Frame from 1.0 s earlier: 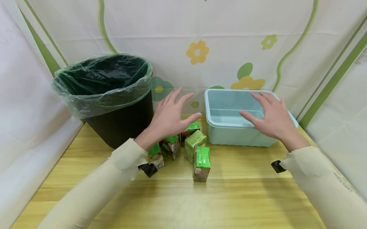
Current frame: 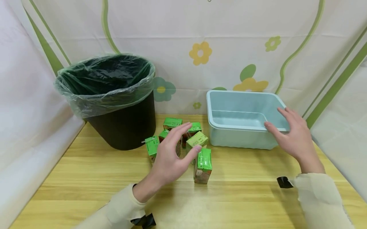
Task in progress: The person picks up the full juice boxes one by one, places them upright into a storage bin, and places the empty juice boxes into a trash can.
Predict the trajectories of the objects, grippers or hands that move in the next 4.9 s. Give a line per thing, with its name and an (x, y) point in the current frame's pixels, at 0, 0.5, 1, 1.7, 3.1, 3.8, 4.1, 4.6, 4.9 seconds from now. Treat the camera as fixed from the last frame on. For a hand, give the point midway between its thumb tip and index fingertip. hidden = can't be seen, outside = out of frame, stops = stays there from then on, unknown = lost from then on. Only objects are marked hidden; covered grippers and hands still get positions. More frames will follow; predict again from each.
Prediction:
green and red juice box: (203, 166) (203, 166) (204, 165) (203, 161) (207, 159) (210, 140) (212, 130) (215, 114) (219, 107)
left hand: (196, 136) (206, 156) (210, 163) (205, 163) (208, 159) (209, 137) (210, 125) (212, 106) (217, 97)
right hand: (275, 115) (280, 118) (282, 119) (287, 119) unknown

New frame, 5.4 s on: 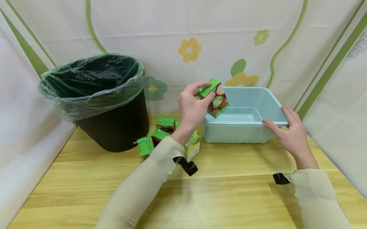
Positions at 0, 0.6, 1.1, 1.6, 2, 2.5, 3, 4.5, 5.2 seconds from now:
green and red juice box: (214, 99) (226, 103) (226, 107) (227, 112) (227, 116) (221, 115) stops
left hand: (214, 88) (227, 90) (230, 97) (232, 103) (229, 113) (230, 103) (227, 95) (192, 133) (193, 142)

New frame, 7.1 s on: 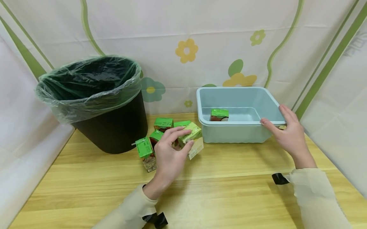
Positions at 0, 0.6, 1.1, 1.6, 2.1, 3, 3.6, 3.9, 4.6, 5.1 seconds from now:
pale yellow-green juice box: (192, 140) (187, 119) (195, 102) (212, 97) (221, 107) (226, 115) (225, 118) (224, 118) (216, 119) (216, 119)
left hand: (193, 137) (183, 114) (192, 96) (210, 91) (220, 101) (228, 112) (225, 117) (226, 115) (207, 97) (190, 108)

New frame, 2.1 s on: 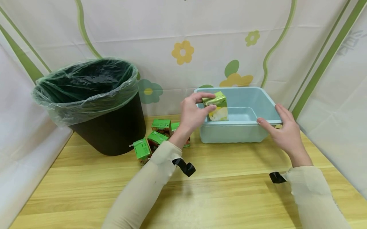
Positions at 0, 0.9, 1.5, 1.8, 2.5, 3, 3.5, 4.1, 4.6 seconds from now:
pale yellow-green juice box: (217, 107) (223, 115) (222, 118) (220, 118) (212, 119) stops
left hand: (217, 101) (224, 112) (222, 117) (223, 115) (203, 98) (187, 109) (188, 115) (190, 118) (192, 125)

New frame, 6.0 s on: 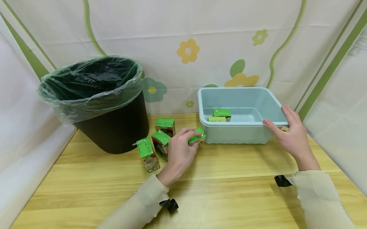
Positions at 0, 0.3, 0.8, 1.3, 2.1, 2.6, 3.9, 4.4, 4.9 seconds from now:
green and red juice box: (197, 137) (196, 136) (191, 128) (189, 117) (206, 98) (218, 91) (222, 103) (227, 107) (222, 107)
left hand: (202, 138) (200, 136) (192, 125) (190, 112) (209, 90) (220, 82) (226, 100) (226, 104) (230, 99)

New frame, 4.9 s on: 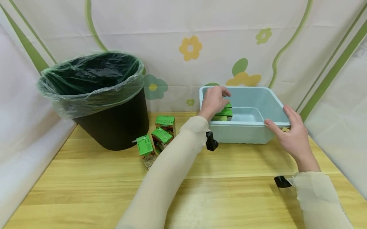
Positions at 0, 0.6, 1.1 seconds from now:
left hand: (231, 98) (219, 80) (175, 67)

